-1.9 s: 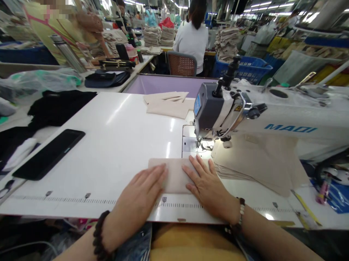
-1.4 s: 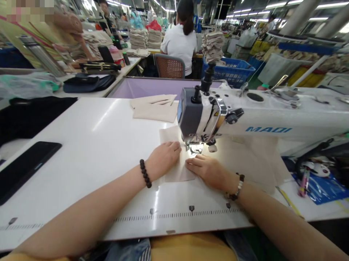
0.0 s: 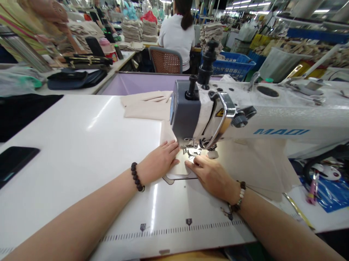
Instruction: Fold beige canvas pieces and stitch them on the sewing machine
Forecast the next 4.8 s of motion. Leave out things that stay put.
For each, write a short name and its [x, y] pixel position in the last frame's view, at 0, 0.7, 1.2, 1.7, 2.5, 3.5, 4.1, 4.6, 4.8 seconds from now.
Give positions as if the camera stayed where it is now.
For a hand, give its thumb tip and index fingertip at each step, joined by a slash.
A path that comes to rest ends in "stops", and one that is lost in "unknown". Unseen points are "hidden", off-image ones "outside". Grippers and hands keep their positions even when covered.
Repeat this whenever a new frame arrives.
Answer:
beige canvas piece: [174, 149] [171, 141] [171, 132] [169, 132] [150, 163] [152, 146] [151, 143] [153, 156] [163, 169]
left hand: [179, 160]/[182, 151] [181, 164]/[180, 166] [181, 157]/[183, 155] [181, 157]/[180, 155] [185, 179]/[181, 175] unknown
right hand: [194, 168]/[187, 166] [194, 169]/[186, 164] [194, 164]/[186, 159] [195, 164]/[186, 158] [194, 169]/[186, 168] [194, 167]/[186, 160] [195, 168]/[186, 161] stops

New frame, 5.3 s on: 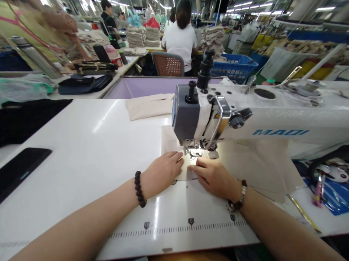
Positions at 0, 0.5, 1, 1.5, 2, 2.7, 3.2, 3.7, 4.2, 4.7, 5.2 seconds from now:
beige canvas piece: [175, 150] [174, 148] [174, 145] [173, 140] [172, 134] [154, 165] [154, 162] [155, 147] [153, 144] [152, 123] [152, 123]
beige canvas piece: [258, 165] [258, 165] [258, 165] [258, 165] [258, 165] [258, 165] [258, 165] [258, 165] [258, 165] [258, 165] [250, 159]
left hand: [182, 169]/[183, 164] [181, 166]/[184, 161] [182, 166]/[185, 161] [183, 166]/[185, 165] [184, 160]/[185, 158] [187, 184]/[184, 171] [183, 174]/[182, 180] [182, 160]/[185, 160] [179, 157]/[183, 155] [167, 149]/[170, 137] [170, 173]/[175, 160]
right hand: [196, 171]/[191, 172] [196, 170]/[188, 167] [196, 170]/[189, 167] [197, 169]/[188, 164] [196, 166]/[188, 159] [197, 169]/[188, 165] [198, 175]/[192, 177] [195, 166]/[187, 159] [197, 167]/[187, 160] [214, 165]/[212, 165] [240, 170]/[237, 174]

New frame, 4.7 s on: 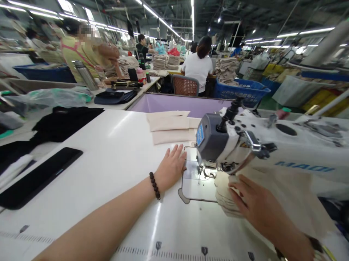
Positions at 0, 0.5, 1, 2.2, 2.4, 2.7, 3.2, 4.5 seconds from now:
beige canvas piece: [275, 192] [278, 193] [282, 199] [298, 202] [309, 217] outside outside [175, 206]
left hand: [182, 165]/[186, 153] [188, 190]/[193, 178] [202, 222]/[213, 209] [208, 228]/[219, 215] [212, 223]/[225, 206] [225, 237]/[234, 241] [152, 227]/[168, 226] [149, 205]/[153, 191]
right hand: [231, 189]/[229, 189] [260, 199]/[255, 203] [274, 200]/[270, 202] [270, 194]/[266, 199] [287, 215]/[283, 221] outside outside/[210, 260] [210, 219]/[206, 205]

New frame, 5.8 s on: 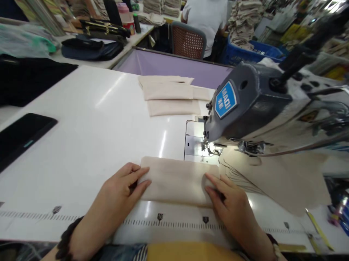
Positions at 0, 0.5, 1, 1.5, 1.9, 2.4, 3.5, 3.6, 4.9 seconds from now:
beige canvas piece: [178, 181] [177, 180] [177, 180] [181, 181] [180, 176] [181, 178] [194, 142] [194, 141] [198, 143]
left hand: [148, 178]/[150, 170] [149, 179]/[149, 171] [149, 179]/[149, 171] [169, 182]/[176, 179] [180, 190]/[175, 163] [176, 196]/[181, 179] [201, 153]/[201, 147] [201, 152]/[201, 147] [209, 167]/[202, 169]
right hand: [210, 186]/[205, 175] [211, 185]/[204, 173] [209, 184]/[208, 171] [200, 186]/[189, 179] [186, 192]/[181, 172] [190, 191]/[188, 169] [214, 166]/[204, 156] [214, 166]/[204, 155] [222, 179]/[209, 174]

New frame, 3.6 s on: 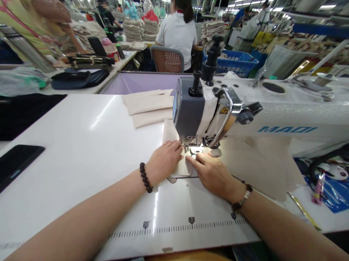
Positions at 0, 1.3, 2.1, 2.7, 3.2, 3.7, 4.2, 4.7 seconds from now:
beige canvas piece: [176, 146] [177, 147] [176, 147] [176, 147] [176, 144] [173, 133] [172, 130] [171, 130]
left hand: [183, 155]/[183, 151] [189, 168]/[185, 172] [191, 172]/[187, 176] [189, 176]/[189, 175] [188, 171]/[188, 173] [184, 157]/[184, 161] [184, 156]/[186, 158] [184, 155]/[185, 152]
right hand: [197, 166]/[186, 158] [201, 177]/[191, 175] [194, 182]/[192, 180] [196, 182]/[192, 175] [193, 175]/[191, 170] [191, 165]/[189, 158] stops

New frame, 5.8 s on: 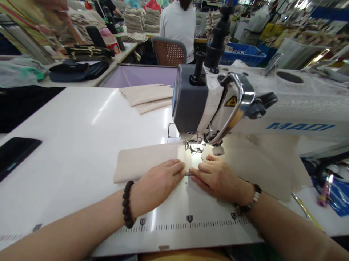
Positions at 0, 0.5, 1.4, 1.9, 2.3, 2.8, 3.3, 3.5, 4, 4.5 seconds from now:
beige canvas piece: [153, 160] [153, 144] [149, 135] [167, 165] [175, 146] [174, 143] [174, 143] [174, 143] [174, 141] [173, 130]
right hand: [192, 176]/[192, 175] [191, 164]/[189, 157] [191, 165]/[189, 158] [192, 167]/[189, 159] [193, 170]/[190, 167] [190, 168]/[189, 164] [190, 168]/[189, 164] [190, 167]/[189, 164] [191, 174]/[189, 171] [191, 163]/[188, 156]

